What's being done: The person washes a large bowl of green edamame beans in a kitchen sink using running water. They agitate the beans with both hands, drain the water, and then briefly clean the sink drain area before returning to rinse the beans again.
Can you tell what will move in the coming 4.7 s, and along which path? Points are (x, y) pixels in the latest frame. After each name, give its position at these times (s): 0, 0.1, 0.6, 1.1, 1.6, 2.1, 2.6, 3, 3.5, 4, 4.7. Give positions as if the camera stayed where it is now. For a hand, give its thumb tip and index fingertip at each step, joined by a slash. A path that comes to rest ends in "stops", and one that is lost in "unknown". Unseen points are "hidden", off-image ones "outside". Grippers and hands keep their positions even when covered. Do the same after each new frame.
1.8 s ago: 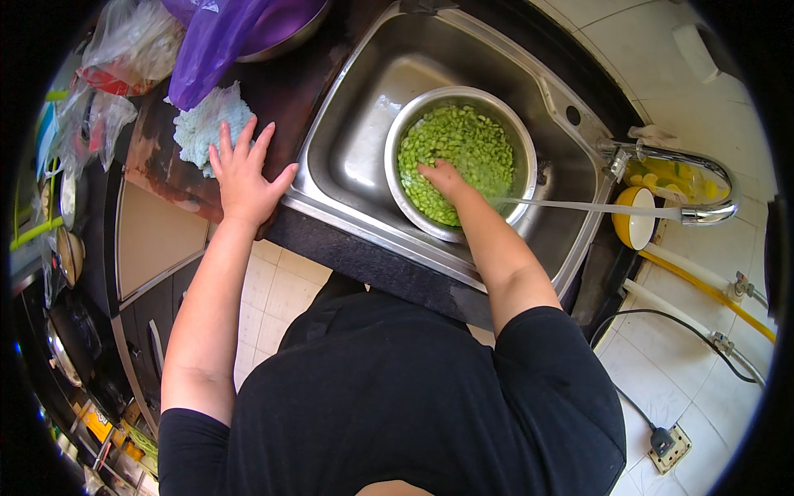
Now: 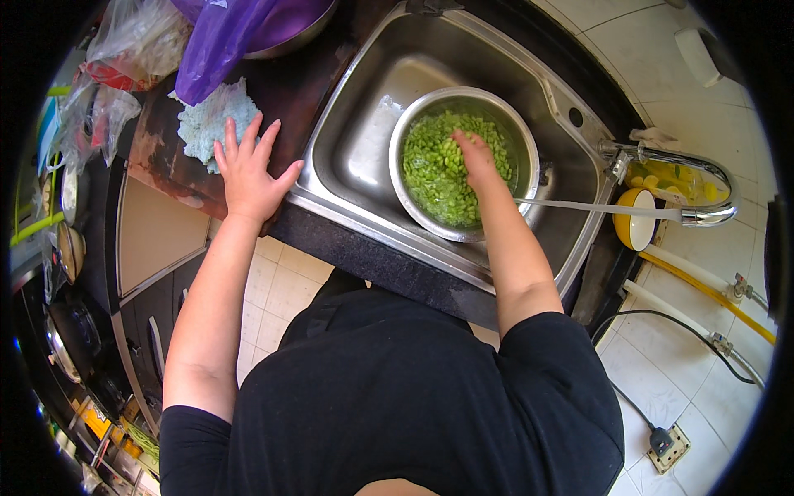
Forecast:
right hand: (456, 132)/(456, 134) (467, 122)/(468, 122) (437, 159)/(448, 141) (440, 172)/(434, 173) (474, 128)/(484, 120) (443, 165)/(461, 163) (456, 186)/(459, 173) (519, 183)/(514, 179) (528, 170)/(519, 159) (554, 142)/(551, 137) (494, 140)/(503, 123)

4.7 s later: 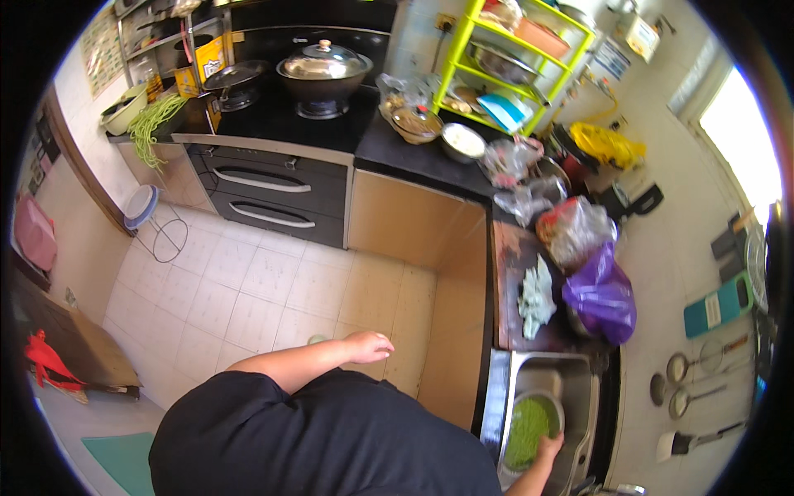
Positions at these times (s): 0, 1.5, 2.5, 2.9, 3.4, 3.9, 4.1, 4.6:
domed steel pot lid: (324, 61) (311, 56) (229, 75) (228, 78) (234, 76) stops
left hand: (386, 355)/(390, 350) (248, 167)/(251, 167) (190, 167)/(193, 167) (191, 163)/(195, 163) (209, 155)/(213, 157) (237, 168)/(244, 171) (247, 171)/(253, 173) (313, 219)/(324, 221)
right hand: (545, 436)/(555, 434) (329, 49)/(336, 46) (234, 62)/(240, 63) (233, 63)/(239, 61) (231, 61)/(235, 53) (285, 127)/(288, 120) (302, 146)/(307, 139) (372, 312)/(384, 311)

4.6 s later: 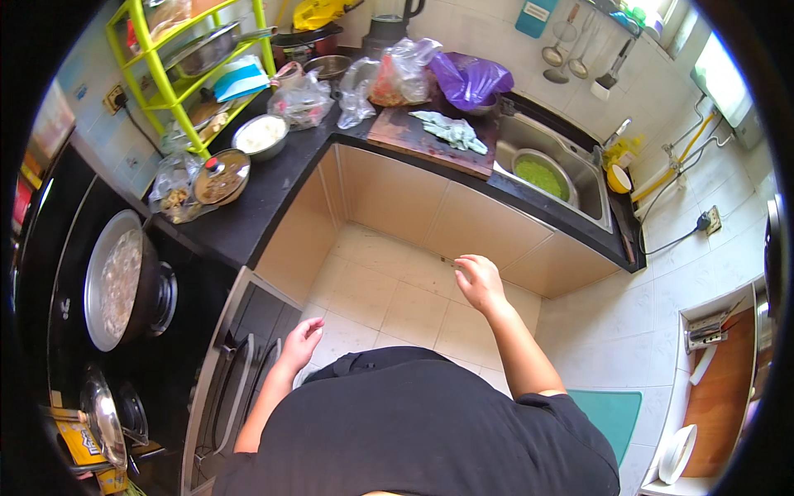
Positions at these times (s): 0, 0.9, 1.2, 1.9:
purple plastic bag: (470, 79) (470, 79) (467, 77) (505, 40)
left hand: (321, 333)/(321, 321) (451, 159)/(452, 148) (466, 105)/(439, 109) (514, 85)/(521, 83)
right hand: (458, 274)/(459, 262) (540, 216)/(542, 209) (542, 203)/(542, 196) (558, 155)/(555, 147)

